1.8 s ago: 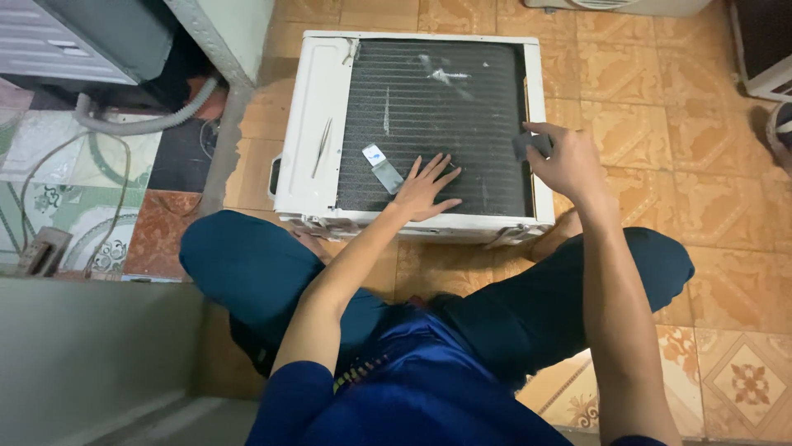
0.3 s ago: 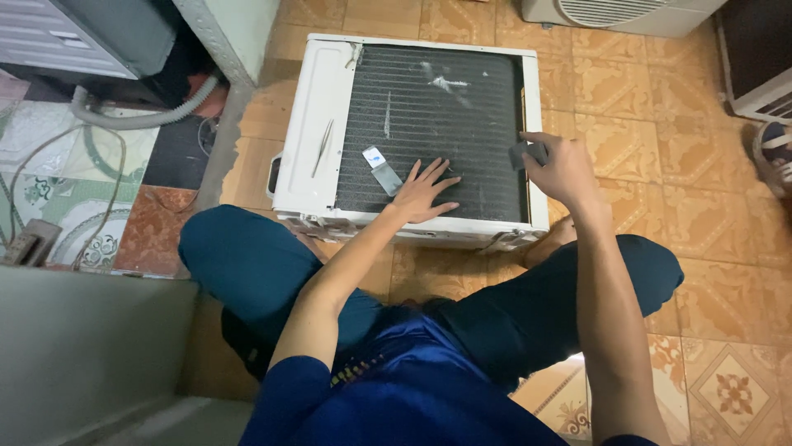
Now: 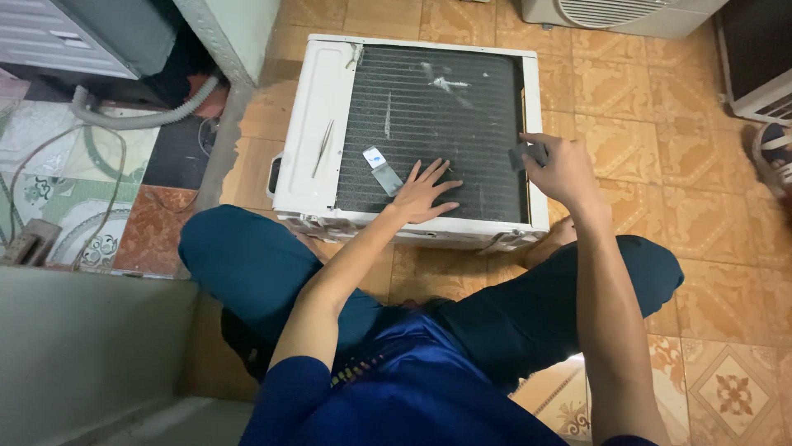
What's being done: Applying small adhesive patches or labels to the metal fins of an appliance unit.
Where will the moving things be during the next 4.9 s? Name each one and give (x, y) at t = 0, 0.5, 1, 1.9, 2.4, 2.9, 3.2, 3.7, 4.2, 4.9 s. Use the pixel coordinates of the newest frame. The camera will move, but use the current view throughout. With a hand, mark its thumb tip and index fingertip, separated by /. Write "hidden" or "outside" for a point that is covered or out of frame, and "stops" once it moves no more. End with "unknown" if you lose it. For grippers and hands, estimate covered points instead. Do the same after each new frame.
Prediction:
plain grey metal strip: (527, 155) (526, 158) (525, 161) (503, 160) (499, 156) (474, 146) (454, 163) (456, 161) (448, 184) (455, 191)
left hand: (457, 205)/(459, 183) (456, 206)/(458, 177) (459, 205)/(463, 178) (460, 210)/(463, 175) (462, 210)/(461, 178) (439, 155)/(434, 126) (429, 166)/(440, 132) (427, 171)/(433, 139) (431, 196)/(423, 160) (405, 186)/(405, 159)
right hand: (527, 163)/(522, 138) (528, 164)/(524, 141) (518, 166)/(526, 165) (508, 164)/(515, 165) (504, 162)/(511, 164) (486, 165)/(483, 157) (452, 192)/(466, 178) (469, 184)/(480, 160) (474, 204)/(475, 184) (476, 206)/(476, 189)

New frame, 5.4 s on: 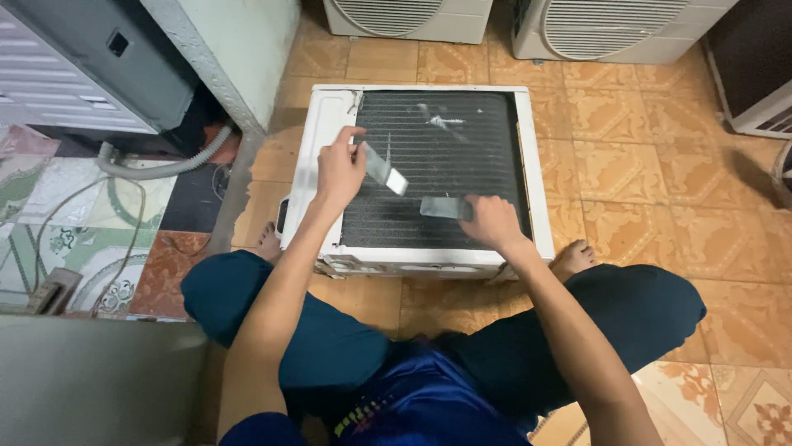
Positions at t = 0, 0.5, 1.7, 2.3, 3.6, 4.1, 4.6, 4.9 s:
plain grey metal strip: (449, 208) (475, 183) (447, 183) (449, 182) (450, 180) (466, 174) (493, 202) (492, 172)
bent metal strip with white label: (382, 170) (422, 168) (383, 173) (392, 180) (398, 181) (387, 180) stops
left hand: (362, 147)/(365, 135) (387, 166)/(381, 138) (410, 169)/(408, 168) (418, 178)/(417, 178) (424, 182)/(420, 184) (419, 180)/(411, 176) (395, 163)/(393, 173) (398, 174)/(390, 157)
right hand: (468, 225)/(470, 205) (471, 201)/(487, 193) (446, 193)/(442, 216) (446, 190)/(442, 208) (449, 188)/(447, 210) (461, 183)/(494, 142) (456, 184)/(469, 206) (497, 164)/(467, 160)

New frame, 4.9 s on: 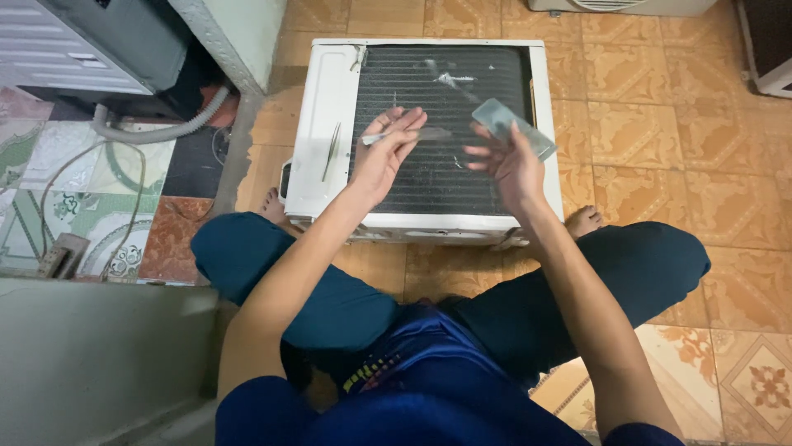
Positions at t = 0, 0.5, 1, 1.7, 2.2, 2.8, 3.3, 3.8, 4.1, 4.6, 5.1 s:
plain grey metal strip: (514, 129) (495, 149) (494, 154) (472, 166) (501, 142) (470, 164) (460, 206) (453, 219) stops
bent metal strip with white label: (408, 135) (413, 143) (408, 145) (413, 143) (412, 141) (421, 149) (418, 209) (422, 219) (424, 236) (423, 241) (423, 243)
left hand: (412, 130)/(404, 112) (421, 131)/(428, 104) (429, 133)/(428, 133) (435, 135)/(429, 135) (428, 135)/(428, 134) (452, 144)/(432, 141) (401, 213)/(426, 182) (401, 224)/(419, 197) (406, 239)/(423, 203) (405, 240)/(426, 204) (397, 245)/(424, 199)
right hand: (520, 120)/(486, 116) (478, 146)/(471, 123) (475, 153)/(470, 134) (445, 164)/(445, 146) (479, 139)/(482, 114) (452, 174)/(452, 174) (456, 206)/(446, 170) (468, 233)/(451, 203) (465, 234)/(445, 204) (457, 239)/(444, 204) (461, 229)/(442, 204)

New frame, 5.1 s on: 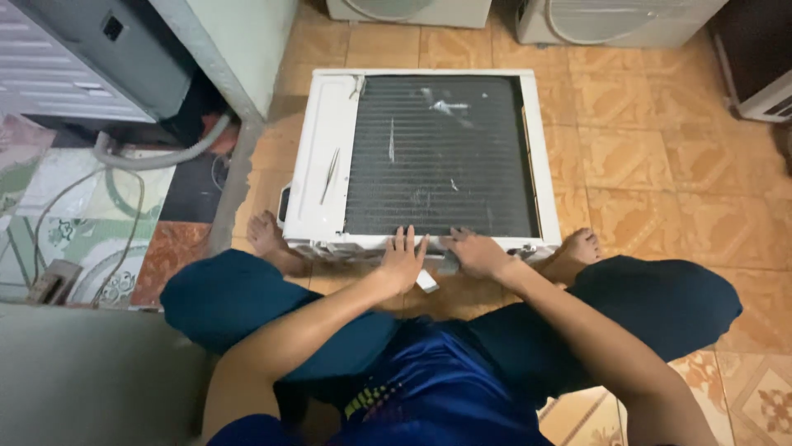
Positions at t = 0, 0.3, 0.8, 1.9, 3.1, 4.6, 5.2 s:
plain grey metal strip: (450, 259) (452, 250) (507, 197) (491, 202) (483, 201) (474, 196) (476, 194)
bent metal strip with white label: (424, 279) (425, 255) (382, 191) (403, 191) (408, 183) (406, 175) (407, 175)
left hand: (399, 281)/(425, 236) (403, 259)/(429, 225) (407, 187)/(414, 166) (430, 174)/(445, 158) (428, 169)/(440, 153) (432, 165)/(444, 154) (434, 165)/(446, 155)
right hand: (462, 265)/(443, 241) (467, 254)/(442, 214) (470, 192)/(462, 176) (444, 199)/(443, 202) (429, 202)/(440, 224) (428, 197)/(433, 218) (425, 195)/(431, 214)

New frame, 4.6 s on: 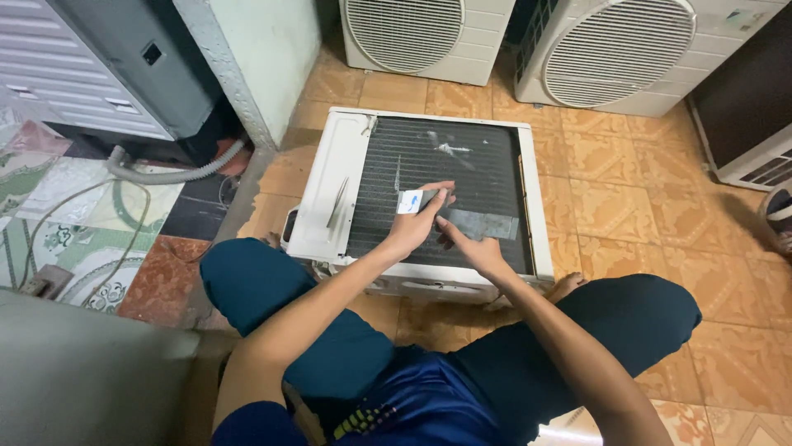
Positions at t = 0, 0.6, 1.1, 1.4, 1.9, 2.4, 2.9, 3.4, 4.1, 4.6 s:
plain grey metal strip: (480, 224) (482, 223) (485, 220) (463, 244) (465, 248) (475, 222) (471, 229) (474, 232) stops
bent metal strip with white label: (420, 199) (420, 200) (430, 212) (439, 251) (429, 253) (425, 231) stops
left hand: (445, 192)/(455, 184) (447, 192)/(457, 185) (443, 207)/(451, 190) (425, 245)/(448, 218) (430, 245)/(448, 220) (441, 227)/(430, 216) (440, 229)/(433, 224) stops
right hand: (437, 222)/(440, 242) (435, 219)/(438, 238) (445, 215)/(451, 218) (468, 235)/(459, 211) (470, 260)/(468, 223) (449, 232)/(463, 253) (447, 239)/(453, 258) (448, 237)/(457, 257) stops

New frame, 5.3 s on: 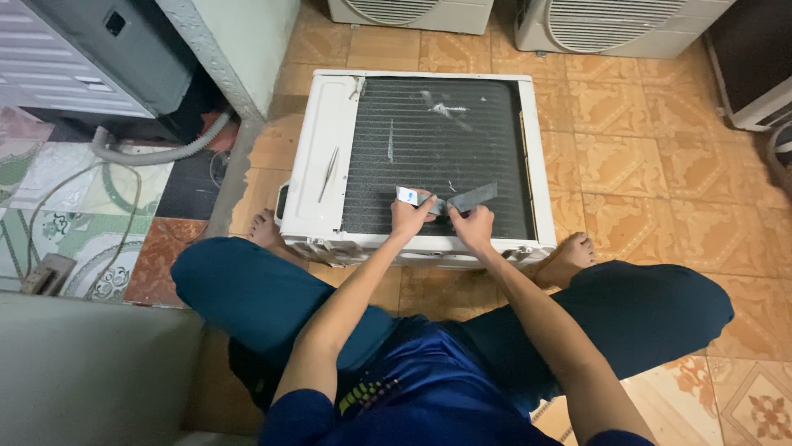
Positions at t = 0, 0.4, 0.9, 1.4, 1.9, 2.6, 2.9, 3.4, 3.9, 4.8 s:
right hand: (446, 204)/(455, 225) (447, 205)/(459, 224) (448, 207)/(454, 226) (449, 207)/(452, 221) (447, 209)/(453, 225) (443, 205)/(454, 225) (443, 207)/(453, 225) (444, 206)/(453, 226) (444, 206)/(450, 223) (461, 194)/(448, 222)

